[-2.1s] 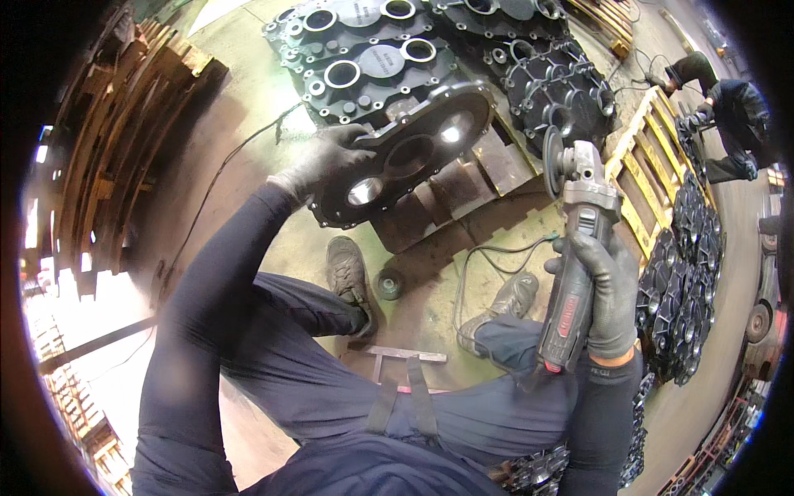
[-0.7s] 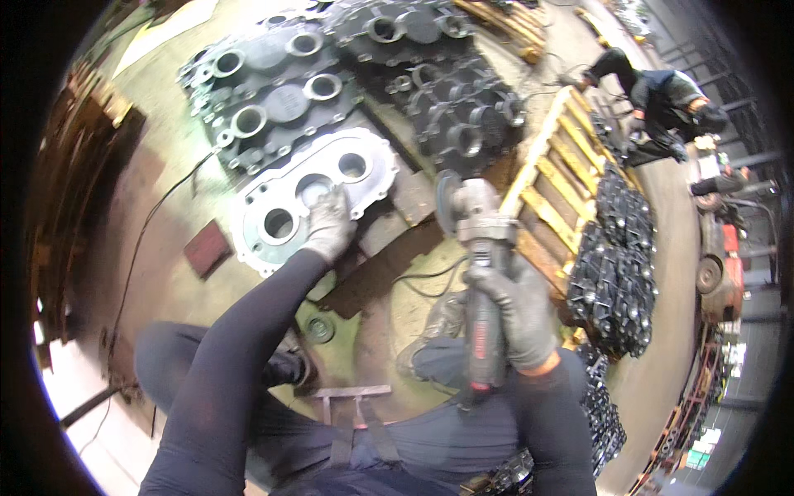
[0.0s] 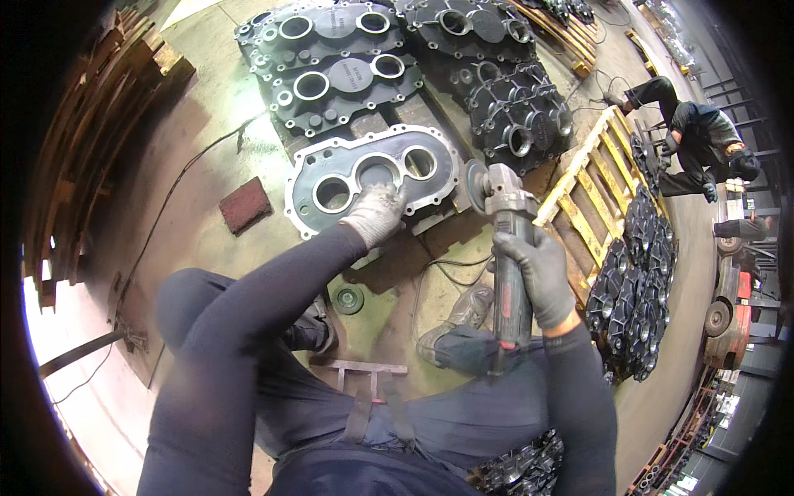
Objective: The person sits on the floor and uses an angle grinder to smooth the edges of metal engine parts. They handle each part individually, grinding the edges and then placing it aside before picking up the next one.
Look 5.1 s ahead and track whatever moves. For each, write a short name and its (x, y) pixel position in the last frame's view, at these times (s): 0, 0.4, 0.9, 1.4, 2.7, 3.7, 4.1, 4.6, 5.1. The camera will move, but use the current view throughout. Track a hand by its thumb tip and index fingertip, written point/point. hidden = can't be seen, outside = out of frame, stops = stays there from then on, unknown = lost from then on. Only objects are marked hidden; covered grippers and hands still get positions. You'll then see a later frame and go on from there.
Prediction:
angle grinder: (511, 248) (476, 212) (465, 204) (455, 192) (391, 191) (367, 209) (386, 222) (411, 208) (393, 224)
left hand: (394, 221)/(399, 198) (424, 328)/(421, 319) (448, 337)/(445, 330) (447, 331)/(447, 326) (445, 331)/(448, 321) (443, 333)/(447, 318) (449, 333)/(451, 321) (452, 340)/(452, 331) (448, 334)/(446, 328)
right hand: (498, 237)/(499, 233) (457, 203)/(468, 200) (447, 192)/(460, 194) (431, 177)/(444, 178) (370, 194)/(388, 179) (359, 230)/(366, 195) (384, 244)/(382, 209) (412, 231)/(405, 189) (399, 247)/(384, 202)

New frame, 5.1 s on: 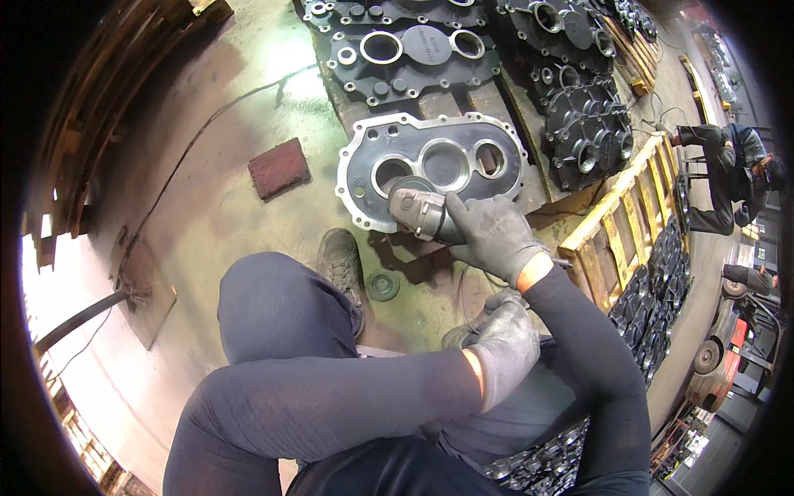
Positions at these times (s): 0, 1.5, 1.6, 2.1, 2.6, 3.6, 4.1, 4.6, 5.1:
angle grinder: (459, 223) (527, 207) (531, 207) (556, 208) (536, 199) (549, 220) (544, 197) (524, 172) (491, 166)
left hand: (499, 350)/(496, 343) (512, 342)/(509, 337) (514, 342)/(511, 336) (518, 339)/(514, 333) (517, 332)/(511, 326) (514, 347)/(508, 345) (522, 336)/(517, 331) stops
right hand: (460, 248)/(454, 197) (524, 228)/(530, 182) (526, 229)/(532, 184) (545, 224)/(557, 188) (521, 194)/(532, 186) (534, 217)/(554, 207) (529, 195)/(550, 186) (507, 171)/(529, 156) (476, 177)/(498, 150)

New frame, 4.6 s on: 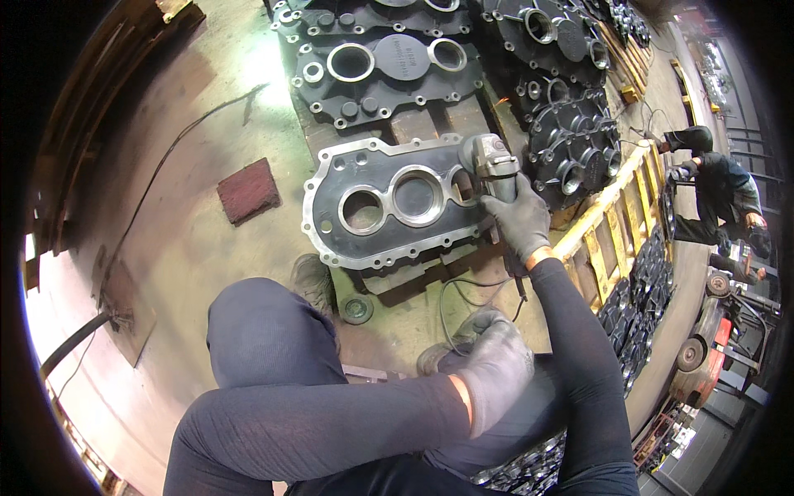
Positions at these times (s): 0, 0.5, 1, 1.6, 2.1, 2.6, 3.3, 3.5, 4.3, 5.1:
angle grinder: (504, 198) (469, 194) (440, 194) (409, 189) (388, 217) (382, 265) (428, 301) (444, 295) (507, 277) (523, 250)
left hand: (492, 373)/(491, 362) (490, 379)/(492, 367) (499, 392)/(501, 378) (577, 391)/(575, 384) (598, 357)/(599, 353) (587, 364)/(589, 363) (565, 393)/(560, 395) (545, 364)/(542, 364) (549, 393)/(548, 387) (547, 385)/(547, 378)
right hand: (486, 199)/(511, 181) (452, 206)/(477, 176) (427, 208)/(444, 170) (393, 204)/(413, 170) (370, 232)/(386, 188) (367, 284)/(376, 233) (414, 322)/(423, 273) (432, 316)/(443, 271) (492, 289)/(510, 266) (508, 254)/(527, 234)

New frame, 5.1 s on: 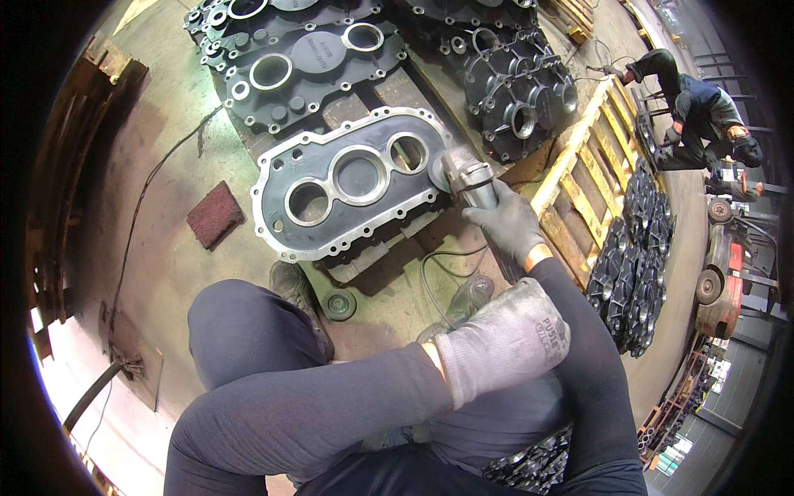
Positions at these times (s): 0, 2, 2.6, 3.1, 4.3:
angle grinder: (485, 205) (369, 273) (506, 259) (485, 229) (449, 142)
left hand: (536, 342)/(534, 334) (535, 394)/(542, 382) (442, 339)/(440, 333) (461, 340)/(459, 332) (471, 335)/(476, 326)
right hand: (468, 212)/(487, 188) (350, 277)/(357, 247) (501, 230)/(500, 233) (478, 199)/(474, 209) (425, 115)/(433, 127)

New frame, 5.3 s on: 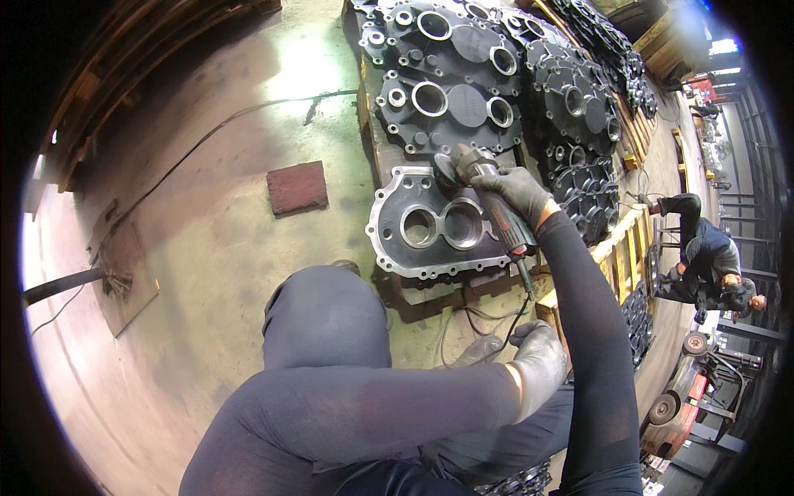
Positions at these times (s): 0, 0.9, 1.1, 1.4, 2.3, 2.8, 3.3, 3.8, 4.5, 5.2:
angle grinder: (498, 202) (463, 197) (449, 198) (431, 211) (421, 295) (472, 324) (465, 317) (507, 307) (543, 306) (532, 304)
left hand: (516, 380)/(519, 372) (524, 383)/(536, 362) (525, 384)/(534, 363) (527, 384)/(536, 362) (472, 427)/(475, 418) (472, 425)/(475, 418) (475, 419)/(472, 414) (478, 411)/(474, 408) (487, 413)/(482, 404) (488, 411)/(483, 401)
right hand: (472, 184)/(480, 185) (435, 189)/(451, 177) (418, 195)/(440, 175) (403, 218)/(419, 193) (415, 306)/(420, 282) (473, 326)/(467, 298) (469, 319)/(465, 293) (503, 311)/(504, 284) (537, 292)/(540, 284) (531, 287)/(529, 284)

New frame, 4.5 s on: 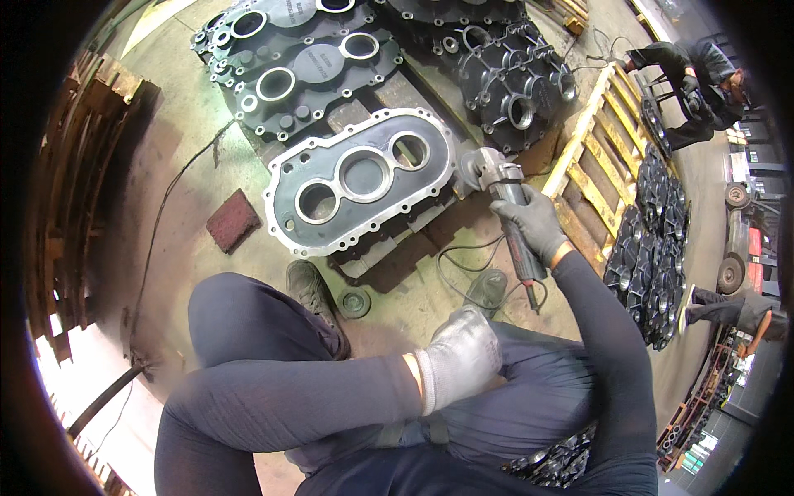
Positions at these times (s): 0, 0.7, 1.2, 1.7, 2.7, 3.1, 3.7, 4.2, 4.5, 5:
angle grinder: (512, 217) (500, 220) (460, 260) (431, 273) (516, 261) (629, 250) (601, 266) (591, 258) (492, 273) (432, 259)
left hand: (470, 373)/(460, 364) (470, 370)/(462, 359) (463, 354)/(462, 349) (461, 346)/(472, 331) (471, 323)/(466, 313) (396, 227)/(395, 207) (427, 200)/(410, 176) (410, 192)/(409, 179) (385, 160)/(373, 141) (382, 145)/(361, 126)
right hand: (493, 204)/(501, 193) (485, 201)/(490, 199) (456, 239)/(457, 242) (431, 266)/(435, 264) (523, 237)/(508, 234) (668, 212)/(632, 198) (631, 224)/(599, 217) (612, 222)/(580, 218) (486, 242)/(485, 244) (436, 232)/(436, 239)

